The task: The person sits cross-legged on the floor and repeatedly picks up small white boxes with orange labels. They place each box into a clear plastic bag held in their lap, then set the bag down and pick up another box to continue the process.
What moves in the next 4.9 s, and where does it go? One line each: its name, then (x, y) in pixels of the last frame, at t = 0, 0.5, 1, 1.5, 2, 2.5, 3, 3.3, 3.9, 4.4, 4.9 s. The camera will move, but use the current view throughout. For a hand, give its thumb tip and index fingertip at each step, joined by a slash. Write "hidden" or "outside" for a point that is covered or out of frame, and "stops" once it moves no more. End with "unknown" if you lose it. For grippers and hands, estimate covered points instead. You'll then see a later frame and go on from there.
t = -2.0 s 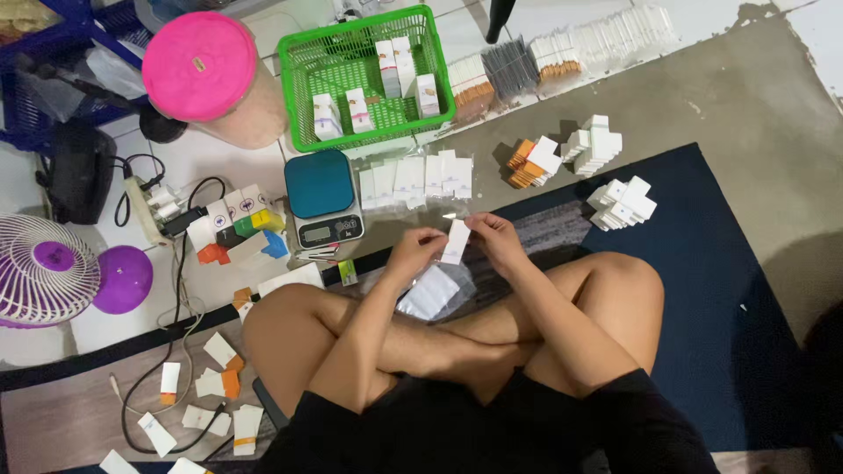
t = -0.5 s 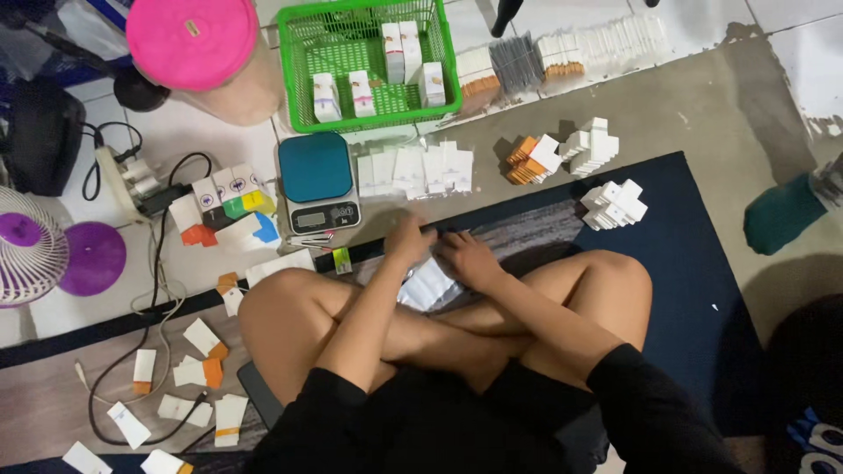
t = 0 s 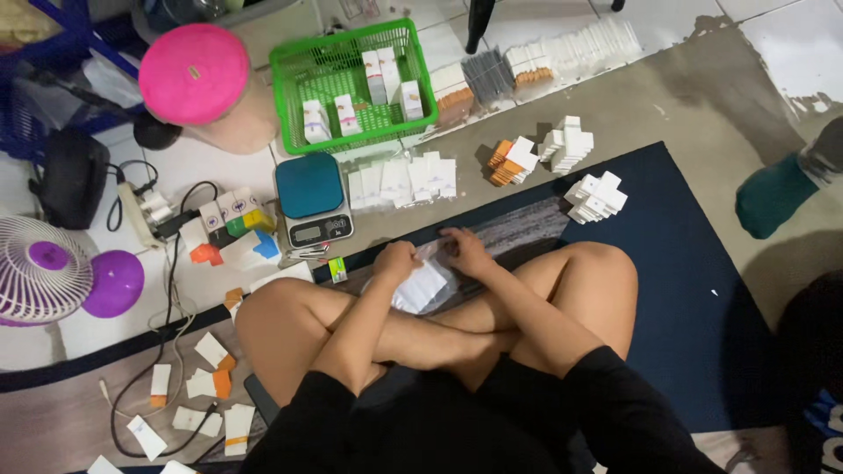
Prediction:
white flat box with orange end: hidden hidden hidden hidden hidden hidden hidden (511, 162) (462, 237) (456, 213) (455, 203)
small clear plastic bag: (429, 257) (431, 254) (431, 252) (431, 251) (429, 245) (421, 251) (432, 236) (428, 234) (413, 219) (419, 219) (422, 217)
left hand: (416, 258)/(414, 258) (420, 253)/(417, 249) (419, 251)/(417, 249) (420, 251)/(417, 249) (416, 247)/(410, 245) (425, 247)/(421, 238) (424, 230)/(422, 229) (422, 227)/(420, 229) (409, 220)/(406, 219) (410, 220)/(409, 217) (415, 219)/(415, 212)
right hand: (448, 258)/(441, 236) (446, 238)/(443, 237) (445, 237)/(445, 236) (445, 236)/(444, 236) (446, 227)/(448, 234) (436, 240)/(436, 237) (513, 161)/(518, 149) (512, 165)/(517, 156) (473, 242)/(471, 234) (470, 220)/(469, 215) (473, 204)/(472, 197)

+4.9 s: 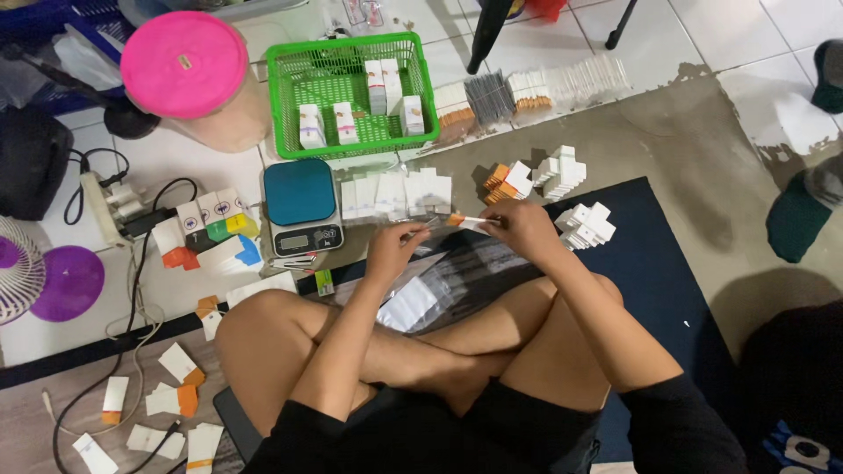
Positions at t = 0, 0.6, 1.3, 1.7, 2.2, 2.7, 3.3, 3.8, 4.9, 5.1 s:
white flat box with orange end: (468, 222) (458, 248) (439, 249) (422, 257) (442, 243) (424, 216) (448, 182) (449, 186) (442, 190) (442, 190)
small clear plastic bag: (432, 233) (432, 253) (435, 253) (422, 257) (442, 238) (424, 214) (448, 180) (450, 184) (442, 187) (442, 187)
left hand: (425, 235)/(425, 228) (439, 249)/(440, 241) (435, 244)/(434, 239) (427, 237)/(424, 233) (428, 243)/(425, 241) (396, 224)/(389, 224) (422, 266)/(411, 266) (409, 285)/(399, 278) (402, 252)/(403, 252) (410, 252)/(411, 250)
right hand: (486, 225)/(485, 218) (473, 242)/(474, 238) (456, 231)/(456, 227) (442, 240)/(441, 235) (446, 241)/(447, 239) (429, 209)/(432, 216) (450, 176)/(452, 181) (454, 198)/(460, 195) (436, 239)/(434, 230) (430, 248)/(429, 245)

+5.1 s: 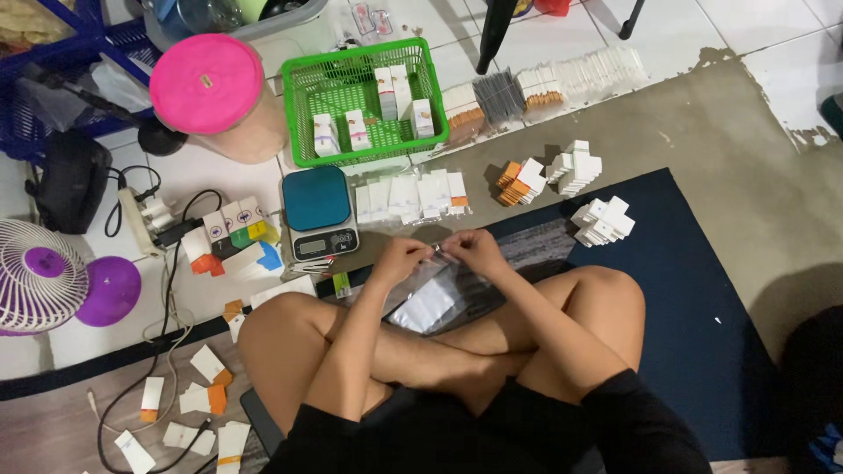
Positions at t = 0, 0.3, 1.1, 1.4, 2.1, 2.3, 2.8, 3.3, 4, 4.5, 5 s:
white flat box with orange end: hidden hidden hidden (518, 181) (488, 230) (486, 244) (478, 247) (479, 227) (456, 236) (433, 268) (444, 255)
small clear plastic bag: (432, 263) (440, 260) (444, 251) (444, 250) (439, 249) (436, 249) (437, 251) (446, 251) (440, 260) (433, 266) (445, 250)
left hand: (426, 252)/(427, 250) (441, 250)/(435, 247) (436, 241)/(436, 244) (437, 241)/(436, 243) (434, 241)/(435, 241) (431, 240)/(432, 240) (431, 243)/(431, 243) (439, 244)/(438, 241) (447, 248)/(444, 244) (439, 245)/(437, 239) (435, 240)/(422, 225)
right hand: (444, 247)/(442, 245) (448, 243)/(448, 245) (530, 181)/(518, 172) (532, 187)/(528, 171) (491, 232)/(493, 227) (487, 247)/(489, 242) (494, 248)/(493, 244) (498, 222)/(498, 215) (470, 232)/(467, 223) (450, 249)/(449, 248) (440, 258)/(446, 261)

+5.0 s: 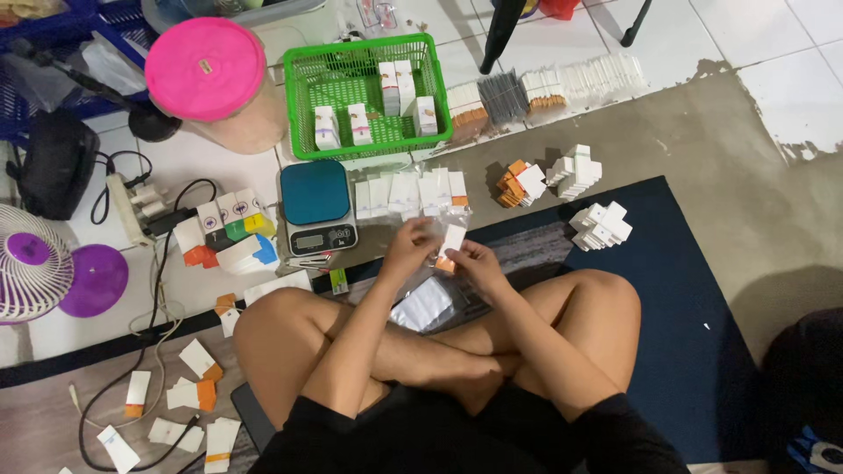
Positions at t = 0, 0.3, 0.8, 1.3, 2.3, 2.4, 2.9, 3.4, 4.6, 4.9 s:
white flat box with orange end: (449, 249) (449, 257) (458, 188) stops
small clear plastic bag: (450, 244) (449, 249) (458, 186) stops
white flat box with orange end: hidden hidden hidden hidden hidden hidden hidden (520, 176) (473, 234) (481, 236)
small clear plastic bag: hidden hidden hidden hidden (437, 262) (442, 254) (441, 245) (444, 241) (443, 251) (446, 252)
left hand: (440, 234)/(427, 218) (443, 248)/(435, 231) (433, 249)/(420, 237) (411, 289)/(407, 288) (433, 248)/(436, 251) (434, 246)/(437, 250) (437, 238)/(436, 243) (437, 236)/(437, 239) (447, 242)/(446, 239) (444, 239)/(447, 238)
right hand: (444, 252)/(450, 255) (456, 254)/(456, 255) (471, 192)/(474, 193) (453, 256)/(453, 247) (446, 249)/(448, 257) (447, 246)/(451, 257) (485, 209)/(482, 210) (516, 183)/(529, 175) (475, 236)/(478, 232) (488, 239)/(488, 231)

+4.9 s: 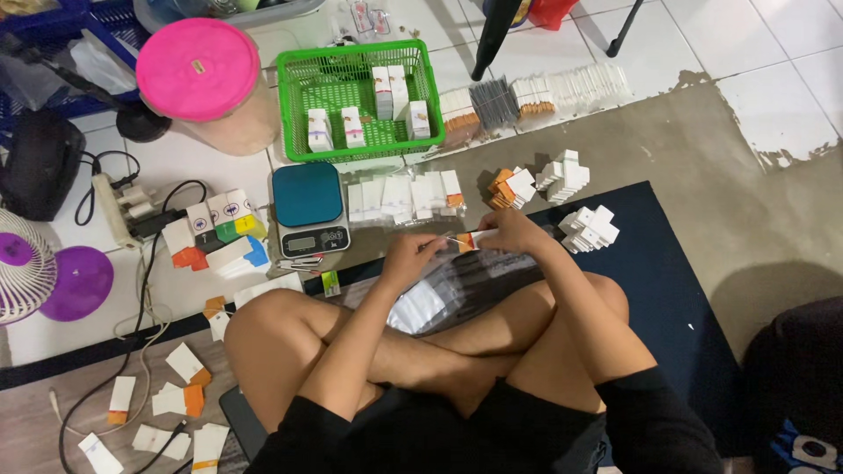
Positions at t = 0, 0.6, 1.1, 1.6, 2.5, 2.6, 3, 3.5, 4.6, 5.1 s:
white flat box with orange end: (476, 240) (476, 233) (452, 228) (428, 259) (445, 252) (445, 252) (446, 259) (447, 257) (467, 193) (467, 193)
small clear plastic bag: (441, 255) (442, 257) (436, 252) (428, 259) (441, 256) (441, 256) (443, 260) (447, 255) (467, 190) (467, 190)
left hand: (440, 242)/(443, 241) (441, 243)/(444, 242) (437, 239)/(435, 233) (434, 239)/(433, 231) (436, 247)/(435, 245) (436, 247)/(434, 245) (439, 248)/(437, 246) (440, 253)/(439, 249) (403, 270)/(401, 276) (424, 260)/(421, 252)
right hand: (483, 242)/(483, 234) (478, 235)/(484, 232) (469, 225)/(468, 216) (451, 239)/(448, 236) (470, 244)/(468, 237) (470, 244)/(467, 238) (461, 251)/(456, 240) (467, 243)/(469, 237) (461, 235)/(462, 231) (437, 251)/(437, 251)

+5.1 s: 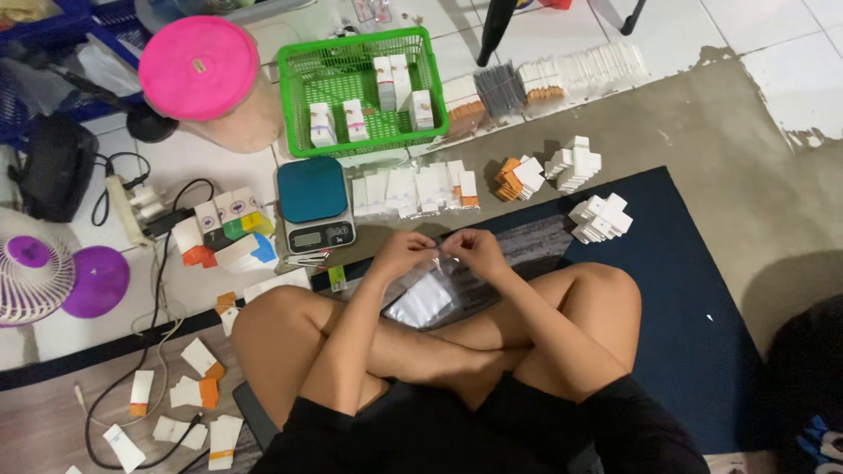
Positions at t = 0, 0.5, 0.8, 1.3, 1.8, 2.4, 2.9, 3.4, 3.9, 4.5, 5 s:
white flat box with orange end: hidden hidden hidden (514, 183) (477, 243) (479, 220) (473, 238) (484, 221) (472, 246) (448, 248) (426, 258)
small clear plastic bag: (439, 261) (439, 247) (442, 248) (442, 245) (435, 243) (441, 242) (444, 248) (444, 247) (441, 254) (446, 251) (426, 258)
left hand: (433, 256)/(430, 246) (432, 239)/(434, 245) (435, 241)/(436, 246) (432, 239)/(433, 244) (428, 237)/(428, 241) (435, 236)/(434, 235) (439, 239)/(442, 239) (442, 237)/(442, 236) (445, 242)/(447, 238) (440, 236)/(439, 230) (434, 231)/(430, 226)
right hand: (445, 246)/(446, 246) (493, 203)/(487, 200) (523, 178)/(515, 165) (515, 196)/(517, 189) (490, 250)/(487, 240) (493, 224)/(496, 217) (485, 234)/(489, 227) (499, 221)/(499, 214) (484, 239)/(485, 234) (462, 235)/(463, 225) (442, 241)/(440, 235)

